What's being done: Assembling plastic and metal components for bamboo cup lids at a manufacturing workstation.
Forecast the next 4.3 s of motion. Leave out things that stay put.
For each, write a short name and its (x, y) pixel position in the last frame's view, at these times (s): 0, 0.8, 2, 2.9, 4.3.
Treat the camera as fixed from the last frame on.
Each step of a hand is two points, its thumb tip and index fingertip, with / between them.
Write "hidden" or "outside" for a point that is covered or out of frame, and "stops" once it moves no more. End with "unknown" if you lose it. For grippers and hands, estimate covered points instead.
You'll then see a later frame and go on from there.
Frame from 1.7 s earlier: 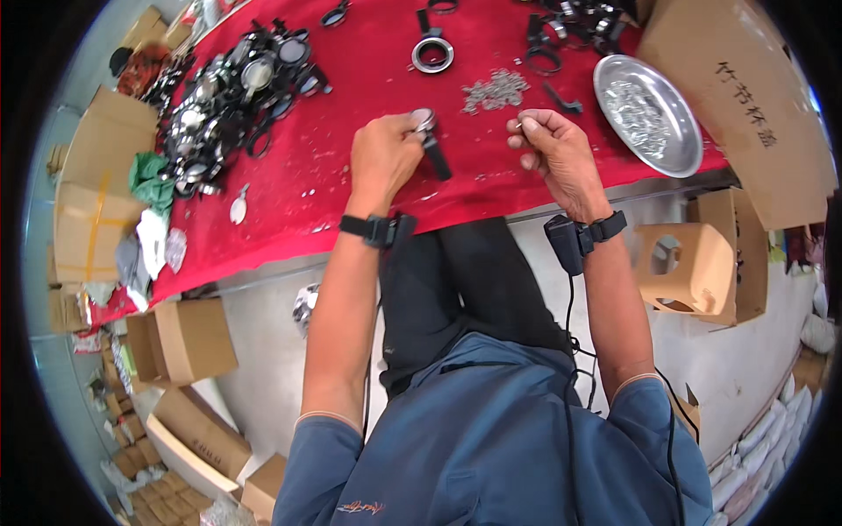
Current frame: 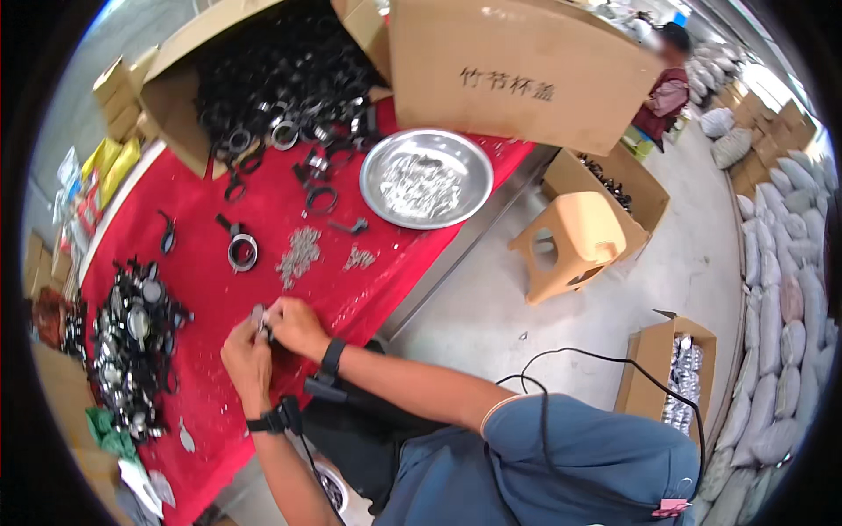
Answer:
right hand: (265, 310)/(271, 314) (278, 305)/(282, 312) (275, 307)/(281, 310) (272, 311)/(279, 314) (277, 327)/(271, 318)

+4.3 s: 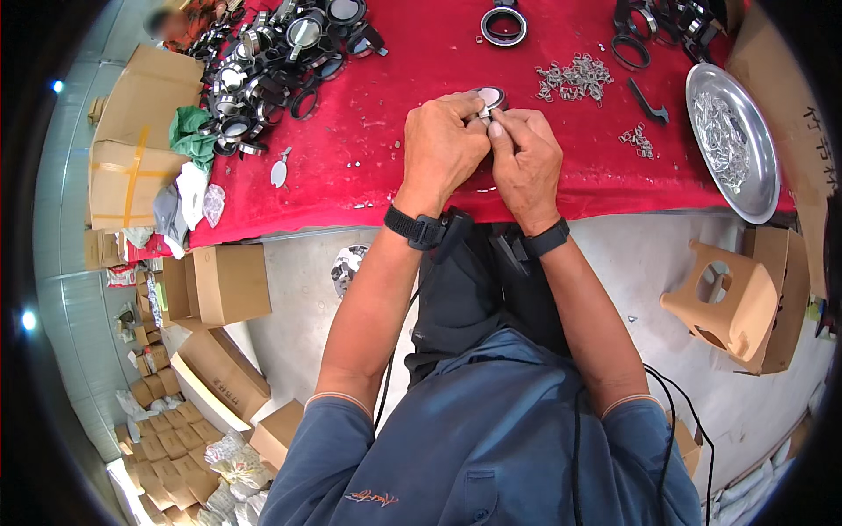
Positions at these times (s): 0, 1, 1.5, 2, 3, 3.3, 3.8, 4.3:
black handled cup lid with metal cover: (488, 105) (486, 113) (487, 112) (505, 100) (496, 101) (499, 104) (461, 123) (228, 39)
black plastic handle tool: (649, 105) hidden hidden (544, 89) (516, 106) (529, 135) (570, 116) (569, 113)
left hand: (479, 117)/(480, 100) (495, 152)/(478, 104) (499, 158)/(479, 103) (524, 142)/(500, 89) (506, 126)/(497, 87) (514, 145)/(495, 90) (453, 185)/(467, 91) (251, 42)/(224, 22)
right hand: (495, 126)/(495, 112) (623, 101)/(625, 101) (631, 93)/(633, 89) (550, 99)/(548, 83) (506, 113)/(523, 104) (539, 136)/(539, 131) (574, 123)/(572, 115) (574, 122)/(576, 112)

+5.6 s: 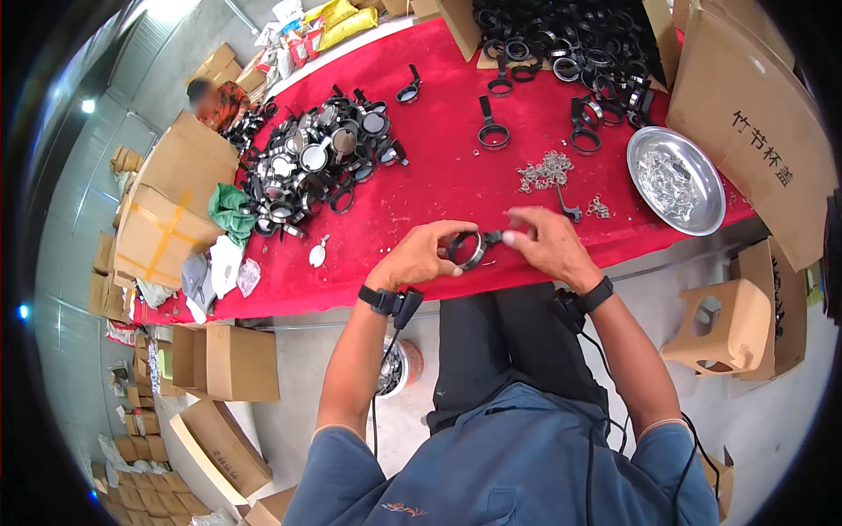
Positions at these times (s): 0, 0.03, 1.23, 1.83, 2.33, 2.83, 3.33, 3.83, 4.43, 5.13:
black handled ring with metal band: (468, 247) (468, 251) (499, 192) (502, 186) (501, 188) (501, 188) (502, 203) (498, 201) (498, 204) (500, 211)
round metal cover with tab: (317, 254) (317, 254) (317, 254) (315, 255) (453, 237) (564, 219) (556, 205) (485, 193) (485, 193) (493, 197)
left hand: (455, 273)/(473, 227) (454, 277)/(475, 231) (372, 255)/(368, 247) (320, 255)/(309, 254) (461, 242)/(458, 234) (482, 200)/(485, 167) (494, 214)/(491, 200) (501, 210)/(481, 187) (502, 211)/(488, 188) (498, 214)/(494, 195)
right hand: (518, 224)/(522, 202) (514, 235)/(516, 214) (514, 221)/(521, 209) (515, 217)/(523, 203) (492, 233)/(491, 226) (576, 239)/(574, 225) (569, 220)/(566, 213) (512, 196)/(515, 189) (514, 199)/(514, 194) (511, 208)/(514, 207)

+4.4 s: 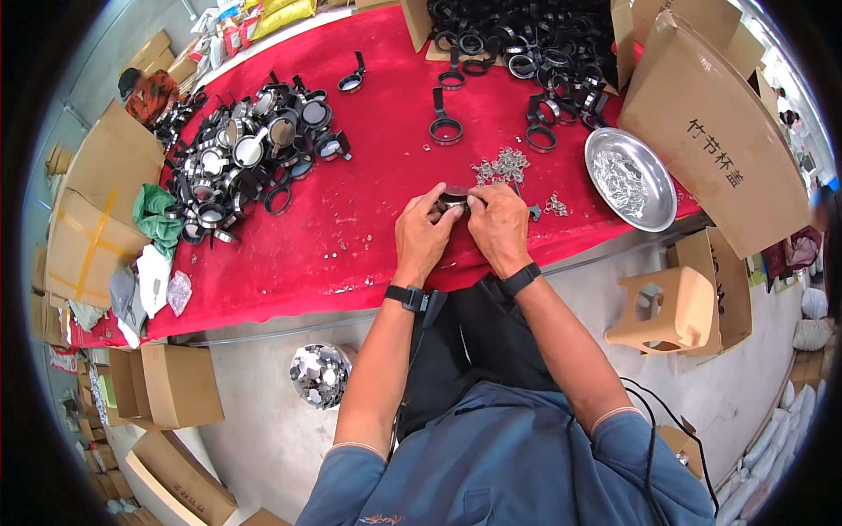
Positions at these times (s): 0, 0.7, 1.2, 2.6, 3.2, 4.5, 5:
black handled ring with metal band: (454, 203) (456, 210) (470, 213) (444, 218) (444, 213) (452, 206) (450, 207)
round metal cover with tab: (457, 192) (462, 196) (472, 204) (445, 197) stops
left hand: (458, 209)/(443, 185) (453, 212)/(449, 192) (462, 231)/(458, 196) (447, 241)/(444, 198) (444, 239)/(443, 199) (453, 227)/(451, 190) (451, 220)/(450, 189)
right hand: (474, 198)/(473, 192) (471, 207)/(472, 205) (483, 204)/(477, 196) (446, 199)/(445, 206) (548, 214)/(544, 205) (505, 192)/(498, 188) (467, 203)/(465, 198)

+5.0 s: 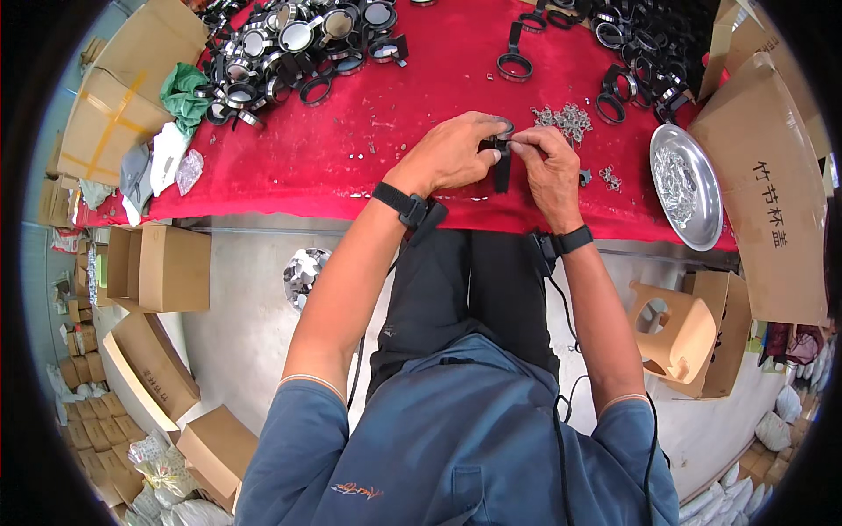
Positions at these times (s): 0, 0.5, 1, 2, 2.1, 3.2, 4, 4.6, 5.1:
small metal hinge pin: hidden hidden hidden hidden hidden hidden (604, 157) (515, 150) (502, 140)
left hand: (495, 155)/(503, 124) (497, 140)/(506, 125) (494, 140)/(504, 129) stops
right hand: (519, 143)/(518, 137) (513, 143)/(510, 135) (510, 141)/(505, 128) (537, 181)/(534, 169) (545, 184)/(542, 172) (661, 199)/(662, 196) (608, 163)/(600, 148) (520, 158)/(515, 144) (509, 148)/(503, 139)

